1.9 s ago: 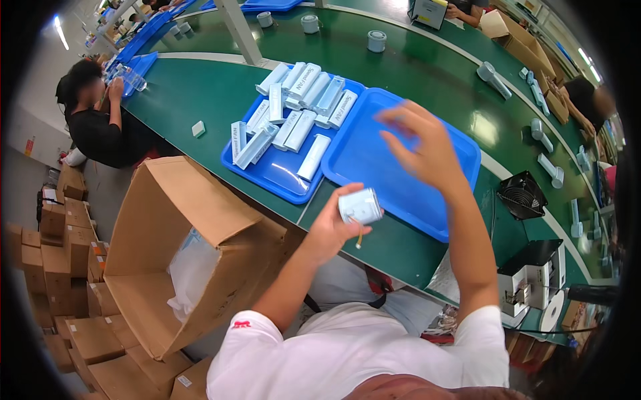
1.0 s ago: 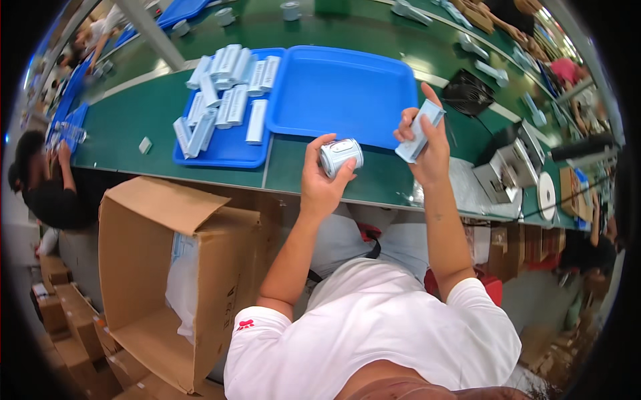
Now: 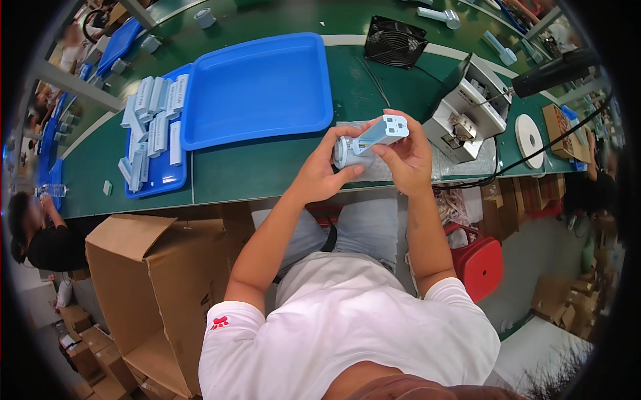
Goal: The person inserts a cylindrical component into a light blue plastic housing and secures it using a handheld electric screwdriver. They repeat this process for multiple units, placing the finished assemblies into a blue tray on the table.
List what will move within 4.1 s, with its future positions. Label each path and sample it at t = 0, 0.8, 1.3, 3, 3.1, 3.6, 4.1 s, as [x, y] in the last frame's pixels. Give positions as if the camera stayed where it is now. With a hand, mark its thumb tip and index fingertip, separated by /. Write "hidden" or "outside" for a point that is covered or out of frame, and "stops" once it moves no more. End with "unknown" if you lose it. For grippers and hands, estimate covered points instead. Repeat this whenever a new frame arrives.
light blue cylindrical component: [350, 152] [371, 156] [372, 152] [373, 158] stops
long light blue plastic housing: [380, 134] [373, 137] [404, 142] [406, 140] [405, 140] [407, 143] [408, 146]
black electric screwdriver: [553, 73] [553, 73] [553, 73] [502, 80] [500, 79] [495, 80] [507, 92]
left hand: [361, 170]/[358, 133] [384, 160]/[371, 134] [391, 160]/[384, 139] [390, 159]/[384, 142] stops
right hand: [372, 149]/[384, 111] [366, 148]/[372, 115] [417, 152]/[432, 121] [580, 85]/[511, 49] [578, 85]/[510, 49] [563, 76]/[499, 49] [570, 114]/[521, 56]

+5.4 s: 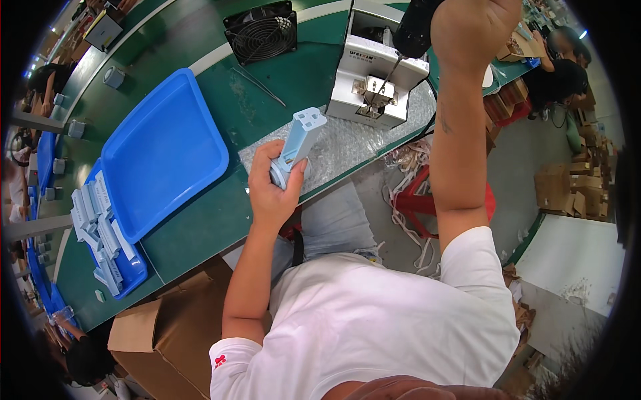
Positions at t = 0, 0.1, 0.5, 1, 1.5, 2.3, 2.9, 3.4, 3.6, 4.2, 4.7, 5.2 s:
long light blue plastic housing: [299, 138] [303, 138] [303, 140] [305, 140] [315, 148] [302, 141] [303, 142] [303, 143] [308, 141] [314, 146] stops
black electric screwdriver: [421, 22] [424, 23] [381, 49] [381, 37] [391, 54] [440, 14] [434, 18] [434, 27] [446, 52] [396, 38] [391, 35] [364, 59]

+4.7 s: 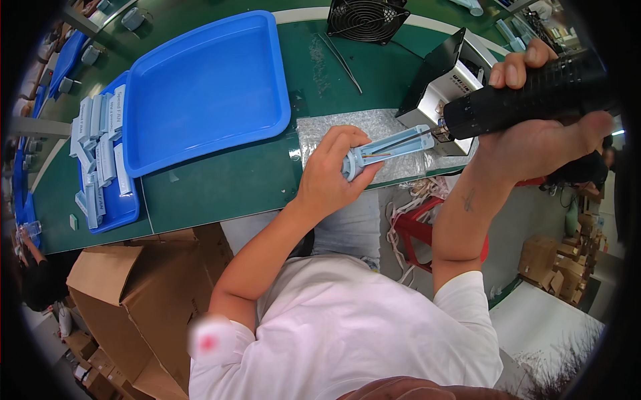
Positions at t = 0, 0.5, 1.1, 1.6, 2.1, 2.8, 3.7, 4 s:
light blue cylindrical component: [351, 165] [351, 167] [280, 100] outside outside stops
long light blue plastic housing: [395, 147] [395, 148] [293, 47] outside outside stops
light blue cylindrical component: outside outside outside outside outside [159, 259] [164, 222] [234, 193]
long light blue plastic housing: [122, 170] [122, 170] [122, 170] [122, 170] [122, 170] [125, 167] [273, 164] [321, 168]
black electric screwdriver: [526, 96] [525, 112] [597, 135] [575, 85] [565, 72] stops
right hand: [611, 147]/[555, 45] [603, 154]/[536, 54] unknown

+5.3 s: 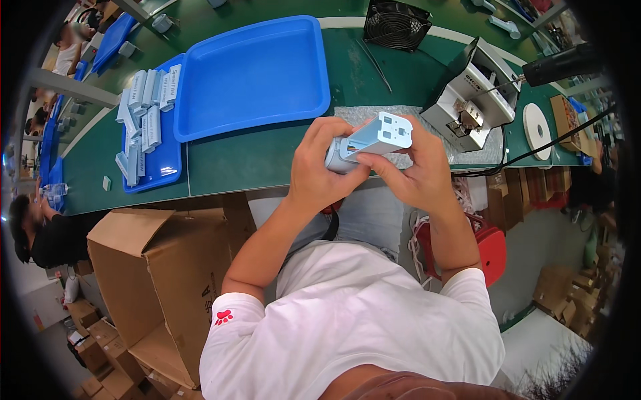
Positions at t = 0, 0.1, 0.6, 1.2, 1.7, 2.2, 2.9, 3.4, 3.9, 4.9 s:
light blue cylindrical component: [340, 156] [341, 156] [362, 147] [365, 141] [377, 132] [379, 138] [381, 140] [385, 141] [384, 143] [378, 140]
long light blue plastic housing: [375, 137] [375, 138] [395, 129] [394, 126] [408, 113] [419, 119] [423, 120] [425, 121] [425, 124] [414, 118]
black electric screwdriver: [561, 65] [561, 65] [561, 65] [561, 65] [561, 65] [557, 90] [528, 74] [506, 56] [511, 68] [541, 79]
left hand: [365, 161]/[352, 129] [365, 159]/[354, 128] [385, 154]/[377, 123] [392, 150]/[376, 117] [393, 135]/[388, 113] [401, 141]/[393, 121] [404, 143]/[395, 122] [405, 143]/[396, 122] [401, 142]/[396, 123] [397, 141]/[390, 120]
right hand: [362, 159]/[368, 121] [361, 159]/[368, 121] [380, 147]/[392, 115] [381, 144]/[389, 115] [516, 79]/[559, 86] unknown

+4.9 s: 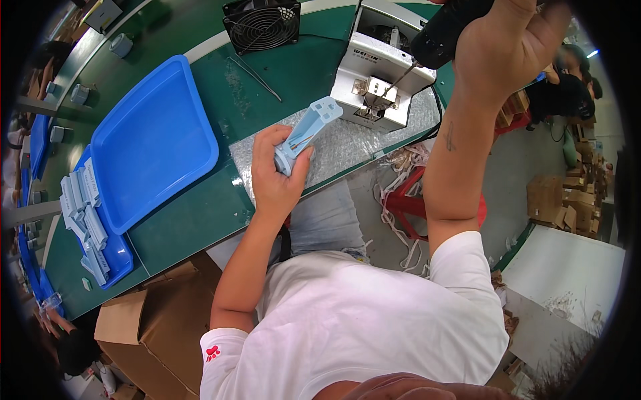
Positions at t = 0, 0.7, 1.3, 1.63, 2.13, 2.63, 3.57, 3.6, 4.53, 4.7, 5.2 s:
long light blue plastic housing: [311, 126] [312, 128] [317, 125] [325, 124] [327, 125] [329, 127] [310, 125] [310, 125] [330, 128] stops
black electric screwdriver: [453, 24] [455, 21] [472, 47] [398, 26] [407, 28] [432, 38] [452, 27] [449, 27] [426, 26] [418, 20] [420, 28]

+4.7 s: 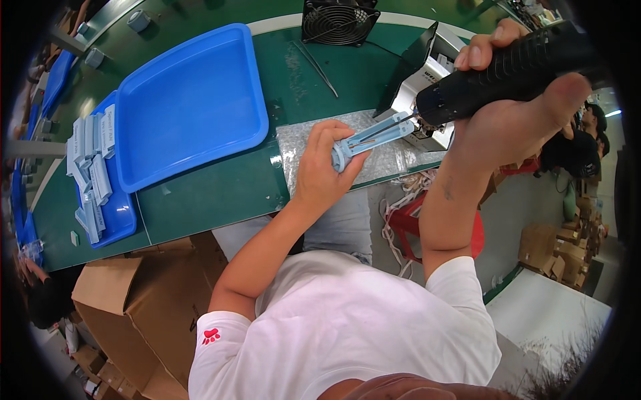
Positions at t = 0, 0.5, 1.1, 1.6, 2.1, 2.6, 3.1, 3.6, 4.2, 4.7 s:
long light blue plastic housing: [379, 135] [378, 135] [382, 137] [379, 135] [368, 129] [362, 129] [373, 133] [379, 133] [376, 131] [373, 122]
black electric screwdriver: [503, 73] [499, 78] [505, 92] [515, 94] [581, 95] [521, 83] [541, 114] [499, 78] [486, 78] [497, 58]
right hand: [593, 102]/[517, 21] [587, 113]/[523, 26] [598, 163]/[532, 45] [611, 165]/[555, 44] unknown

